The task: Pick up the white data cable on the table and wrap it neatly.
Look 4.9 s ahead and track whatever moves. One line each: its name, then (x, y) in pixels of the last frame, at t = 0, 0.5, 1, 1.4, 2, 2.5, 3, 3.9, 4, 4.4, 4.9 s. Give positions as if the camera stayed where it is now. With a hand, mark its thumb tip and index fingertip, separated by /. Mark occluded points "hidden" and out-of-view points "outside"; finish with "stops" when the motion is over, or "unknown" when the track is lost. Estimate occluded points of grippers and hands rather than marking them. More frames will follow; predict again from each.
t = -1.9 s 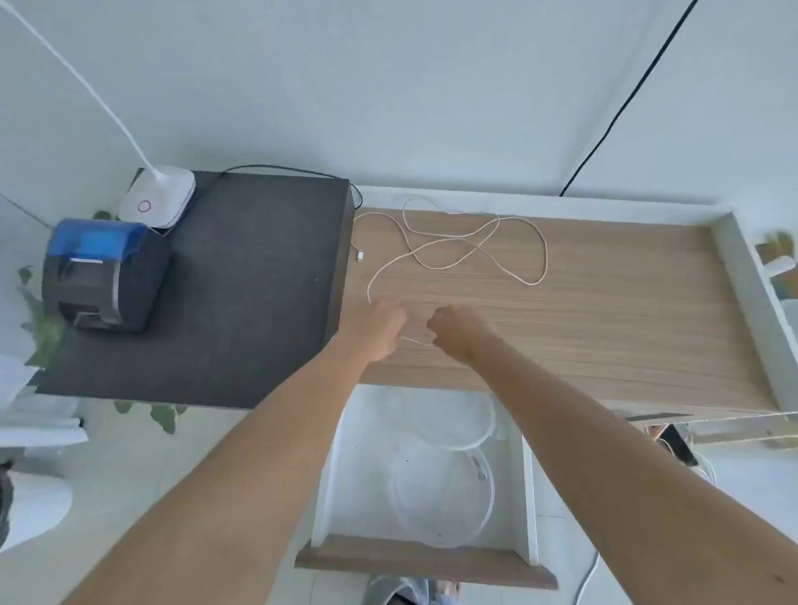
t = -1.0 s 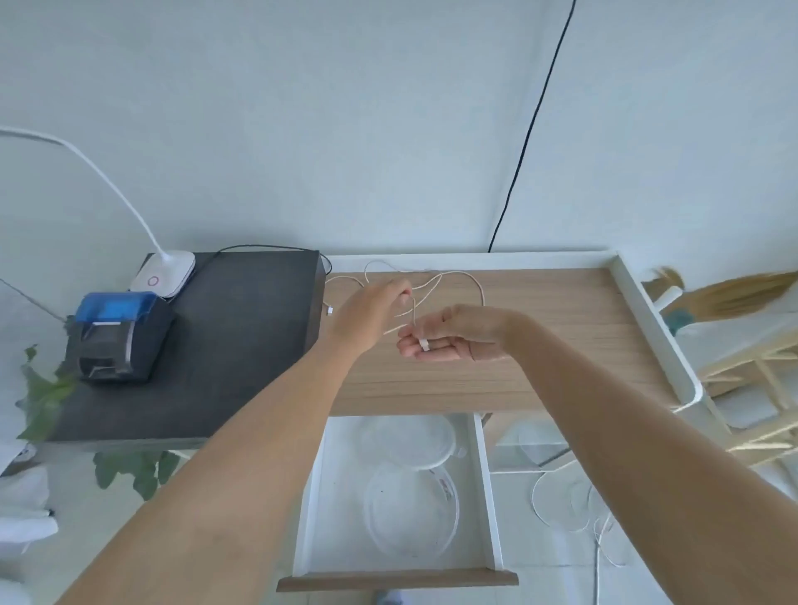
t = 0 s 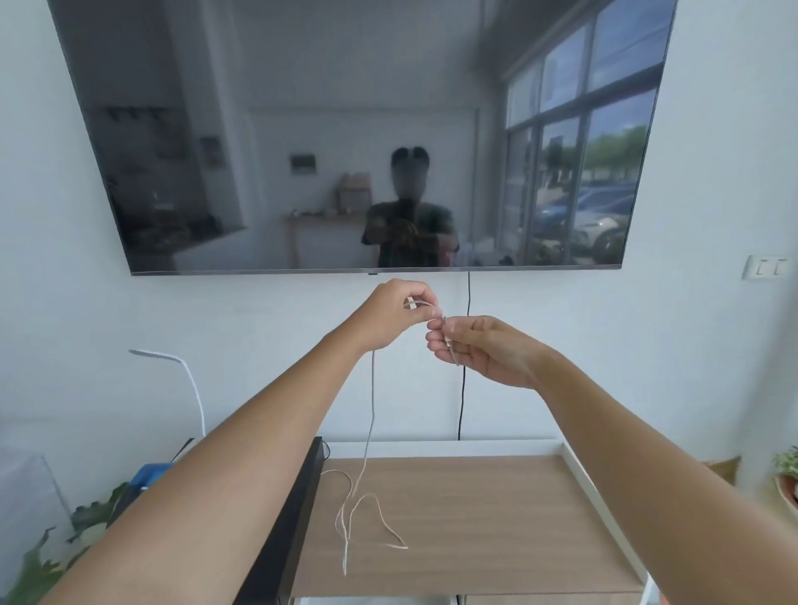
white data cable: (369, 437) (367, 435) (395, 386) (379, 380) (441, 295) (449, 314) (459, 311) (445, 302) (444, 294) (456, 257) (441, 291)
left hand: (436, 309)/(434, 317) (446, 335)/(456, 351) (433, 277)/(442, 289) (445, 301)/(450, 317) (432, 277)/(453, 281) (439, 286)/(436, 305) (440, 273)/(442, 282) (421, 254)/(424, 266) (420, 253)/(428, 264) (444, 292)/(455, 313) (418, 243)/(426, 253)
right hand: (444, 326)/(429, 329) (443, 311)/(438, 316) (444, 291)/(423, 292) (451, 292)/(440, 306) (445, 270)/(419, 274) (446, 290)/(431, 317) (452, 293)/(433, 302) (439, 282)/(419, 294) (438, 272)/(416, 283) (445, 242)/(432, 249) (435, 270)/(413, 278)

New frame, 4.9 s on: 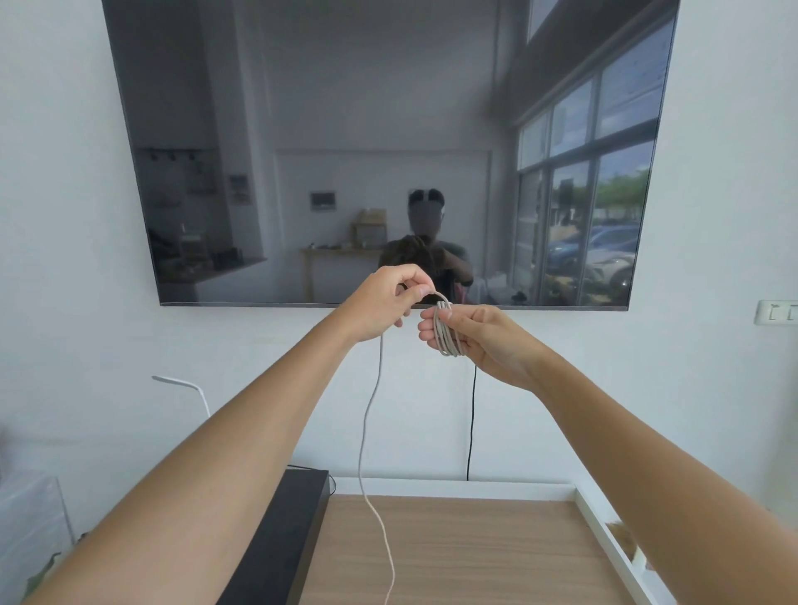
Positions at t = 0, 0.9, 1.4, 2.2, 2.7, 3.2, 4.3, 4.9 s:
white data cable: (446, 331) (436, 332) (433, 333) (430, 345) (424, 333) (446, 311) (438, 302) (431, 347)
left hand: (426, 286)/(433, 295) (430, 316)/(418, 329) (414, 290)/(416, 300) (411, 307)/(412, 315) (401, 301)/(401, 318) (426, 335)/(429, 357) (436, 338)/(443, 361) (411, 302)/(408, 314)
right hand: (441, 312)/(420, 318) (424, 314)/(414, 339) (428, 315)/(406, 319) (421, 327)/(406, 340) (416, 313)/(393, 322) (437, 302)/(427, 318) (430, 292)/(416, 293) (417, 335)/(408, 347)

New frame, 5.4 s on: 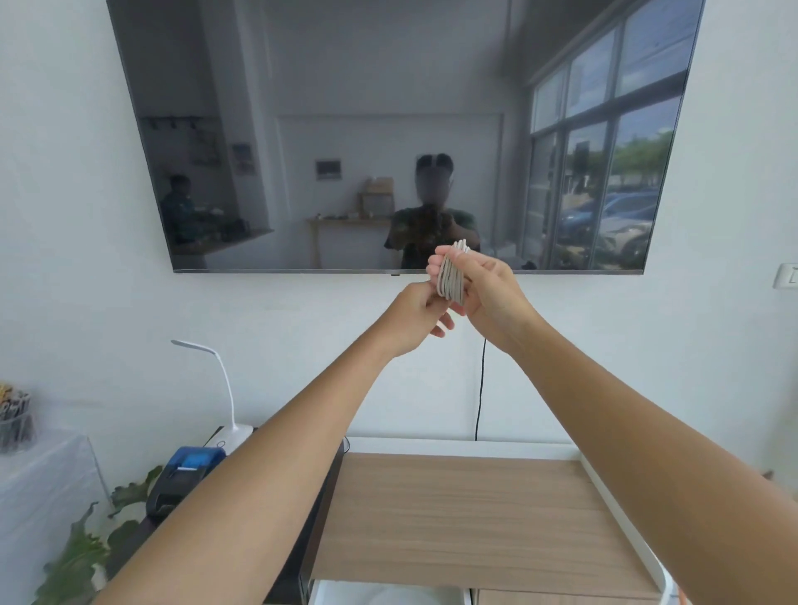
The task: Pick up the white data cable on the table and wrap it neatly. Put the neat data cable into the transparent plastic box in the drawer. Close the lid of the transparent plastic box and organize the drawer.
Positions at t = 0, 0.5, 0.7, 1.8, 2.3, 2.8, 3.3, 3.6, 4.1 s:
white data cable: (453, 274) (455, 320) (450, 340) (389, 575) outside outside outside stops
round transparent plastic lid: (401, 595) (401, 595) (401, 595) (401, 595) (401, 595) (401, 595) outside outside outside
left hand: (445, 294)/(460, 305) (450, 335)/(461, 329) (440, 342)/(451, 350) (384, 588)/(392, 587) outside outside outside/(350, 601) outside outside
right hand: (451, 253)/(434, 257) (466, 294)/(483, 315) (453, 314)/(464, 331) (404, 589)/(405, 583) outside outside outside outside outside

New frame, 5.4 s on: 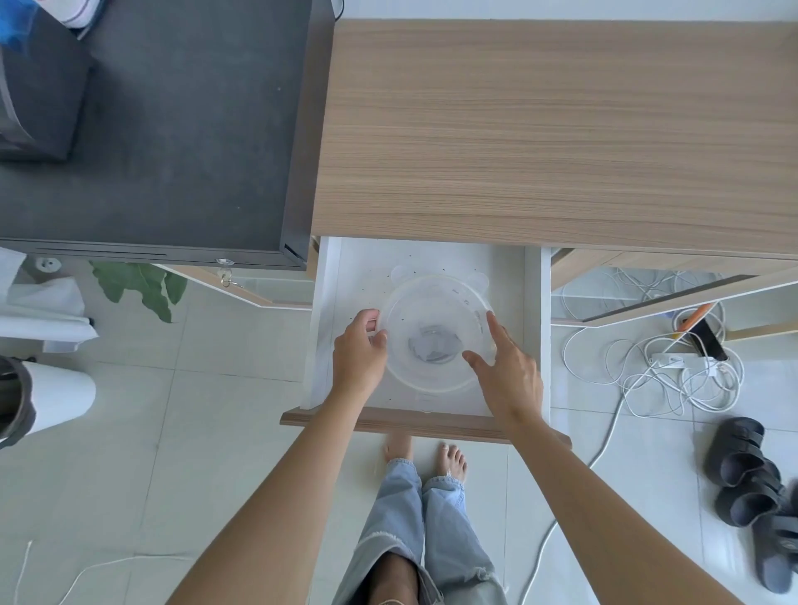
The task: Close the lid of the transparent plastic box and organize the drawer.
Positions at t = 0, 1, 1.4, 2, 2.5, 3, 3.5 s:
round transparent plastic lid: (435, 334) (443, 336) (448, 335) (454, 332) stops
left hand: (381, 331)/(379, 315) (397, 330)/(383, 311) (404, 328)/(386, 310) (411, 325)/(395, 309) (422, 336)/(397, 307) (451, 402)/(459, 328) (466, 364)/(450, 303)
right hand: (467, 349)/(492, 306) (491, 350)/(503, 321) (489, 351)/(507, 319) (500, 351)/(513, 321) (487, 355)/(508, 319) (477, 318)/(498, 284) (476, 353)/(514, 301)

